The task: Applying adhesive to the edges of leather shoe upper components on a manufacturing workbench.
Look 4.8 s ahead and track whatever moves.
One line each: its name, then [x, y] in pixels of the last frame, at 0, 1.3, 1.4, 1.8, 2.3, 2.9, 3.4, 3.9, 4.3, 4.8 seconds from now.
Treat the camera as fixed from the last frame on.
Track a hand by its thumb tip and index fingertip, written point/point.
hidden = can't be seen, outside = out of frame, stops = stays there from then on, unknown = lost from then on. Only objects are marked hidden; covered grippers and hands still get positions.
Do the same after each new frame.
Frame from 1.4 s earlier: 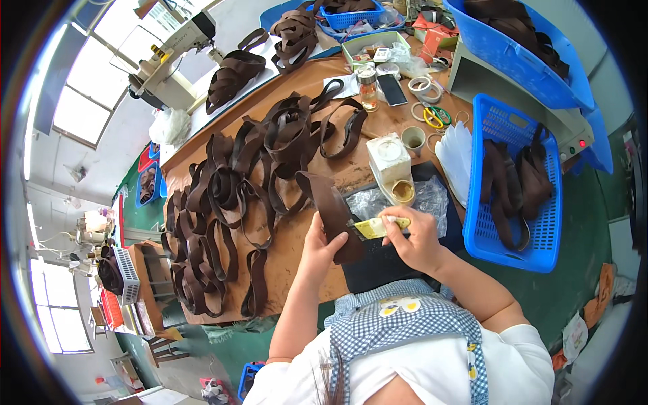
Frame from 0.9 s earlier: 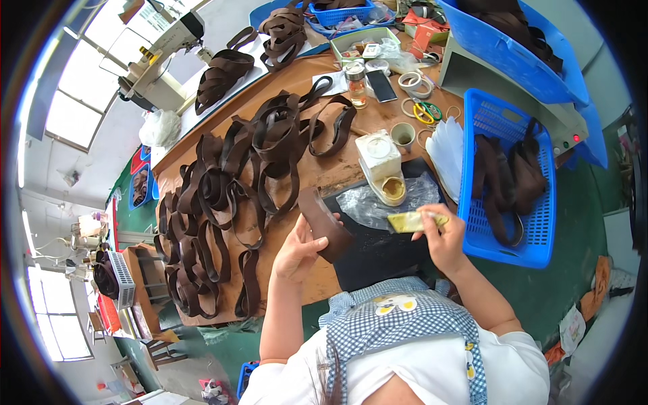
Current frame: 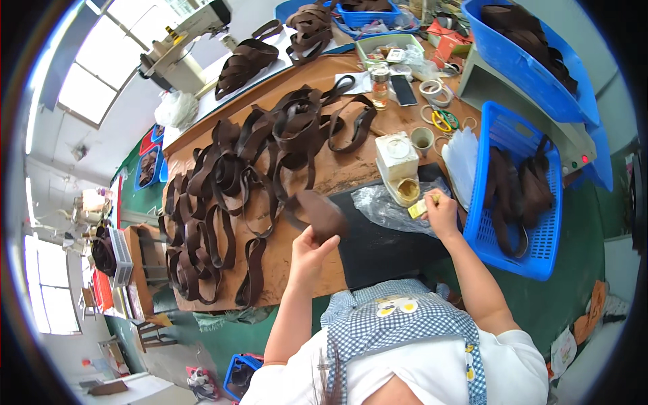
yellow glue brush: [422, 207] [385, 243] [381, 245] [386, 247] [382, 234] [447, 205] [468, 222] [472, 230] [477, 230] [465, 213]
brown leather loop strip: [318, 215] [349, 227] [347, 229] [343, 233] [347, 226] [319, 89] [342, 108] [332, 108] [338, 111] [336, 103]
left hand: [338, 239]/[333, 221] [324, 207]/[333, 200] [321, 207]/[331, 201] [309, 208]/[323, 200] [316, 203]/[329, 196] [311, 106]/[306, 94] [337, 119]/[335, 118] [322, 121]/[324, 122] [319, 121]/[327, 125] [328, 116]/[329, 117]
right hand: [427, 196]/[425, 199] [405, 248]/[399, 240] [406, 254]/[398, 248] [407, 252]/[400, 249] [401, 242]/[394, 234] [458, 211]/[457, 203] [476, 228]/[475, 219] [481, 238]/[481, 229] [484, 238]/[485, 229] [472, 219]/[471, 210]

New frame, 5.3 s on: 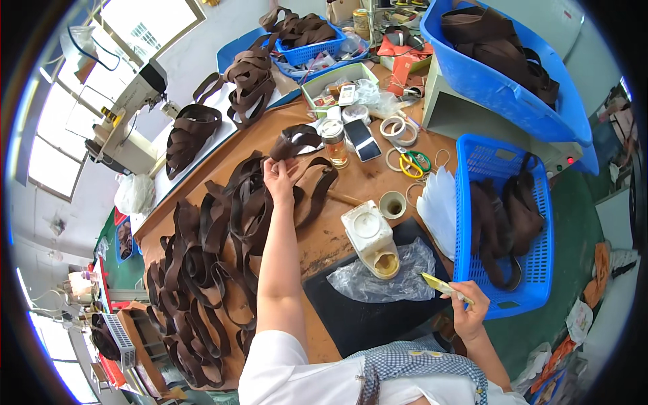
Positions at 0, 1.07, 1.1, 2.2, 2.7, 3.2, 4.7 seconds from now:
yellow glue brush: [446, 289] [464, 302] [467, 304] [517, 277] [398, 258] [393, 258] [382, 343]
brown leather loop strip: [295, 143] [308, 159] stops
brown leather loop strip: [490, 228] [490, 228] [490, 228] [421, 274] [324, 321] [324, 319] [332, 324]
left hand: [282, 160]/[280, 159] [352, 247]/[353, 240] [368, 251]/[369, 245] [430, 301]/[432, 295] [348, 342]/[341, 334] [335, 338]/[326, 336] [328, 330]/[321, 308]
right hand: [453, 292]/[452, 284] [473, 307]/[472, 299] [476, 309]/[475, 301] [528, 283]/[525, 272] [400, 258]/[398, 253] [399, 257]/[397, 253] [394, 340]/[387, 337]

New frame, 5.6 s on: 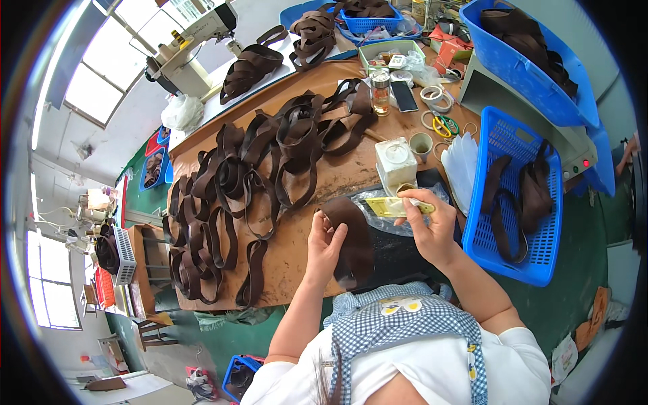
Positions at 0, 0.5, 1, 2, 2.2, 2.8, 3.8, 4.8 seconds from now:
yellow glue brush: [397, 207] [386, 212] [395, 235] [377, 236] [384, 227] [366, 225] [502, 222] [517, 217]
brown leather loop strip: [350, 238] [348, 230] [347, 239] [313, 245] [276, 252] [213, 251] hidden hidden
brown leather loop strip: [493, 184] [493, 184] [493, 184] [493, 184] [493, 184] [493, 184] [493, 184] [428, 169]
left hand: [347, 229]/[337, 211] [344, 228]/[334, 206] [329, 228]/[327, 209] [290, 240]/[289, 230] [268, 263]/[266, 252] [221, 269]/[212, 267] [421, 211]/[422, 204] [398, 202]/[401, 194]
right hand: [408, 203]/[401, 198] [395, 209]/[391, 203] [407, 241]/[400, 231] [395, 233]/[388, 229] [397, 221]/[389, 217] [376, 220]/[369, 216] [512, 229]/[510, 221] [531, 221]/[526, 214]

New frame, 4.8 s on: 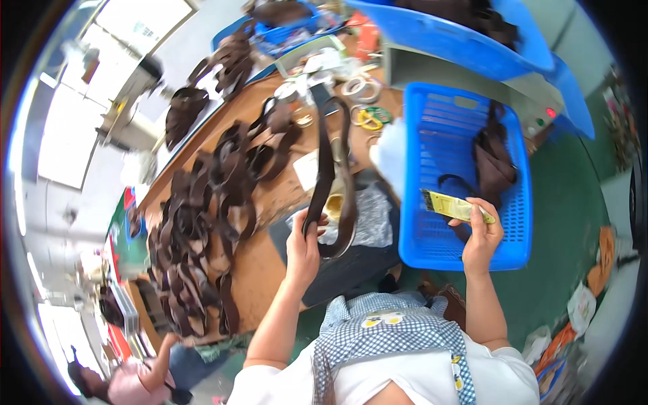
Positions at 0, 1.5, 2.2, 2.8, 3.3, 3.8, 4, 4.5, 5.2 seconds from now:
yellow glue brush: [456, 208] [342, 198] [342, 223] [340, 217] [337, 216] [336, 216] [341, 214] [349, 212] [345, 203]
brown leather loop strip: [332, 182] [270, 264] [247, 276] [248, 272] [249, 279] [257, 272] [268, 272] [276, 280] [207, 274]
left hand: [312, 224]/[316, 213] [298, 293]/[291, 286] [265, 291]/[256, 275] [248, 289]/[246, 270] [266, 306]/[252, 285] [282, 304]/[267, 285] [289, 299]/[276, 283] [283, 293]/[275, 276] [202, 288]/[200, 272]
right hand: [474, 208]/[466, 200] [345, 193]/[345, 191] [344, 209]/[343, 210] [345, 203]/[341, 206] [341, 203]/[339, 206] [340, 201]/[338, 204] [345, 200]/[342, 203] [354, 198]/[350, 200] [352, 189]/[348, 192]

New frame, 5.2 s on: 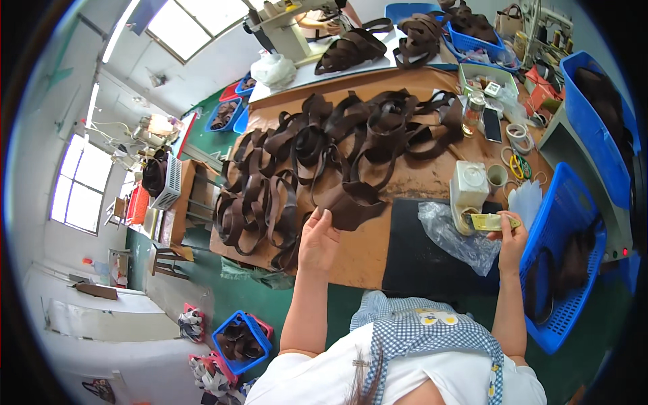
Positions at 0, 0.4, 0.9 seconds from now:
brown leather loop strip: [349, 205] [330, 203] [339, 210]
left hand: [330, 214]/[332, 197] [302, 201]/[298, 179] [290, 201]/[296, 184]
right hand: [506, 214]/[498, 215] [506, 214]/[500, 214] [490, 213]/[486, 213]

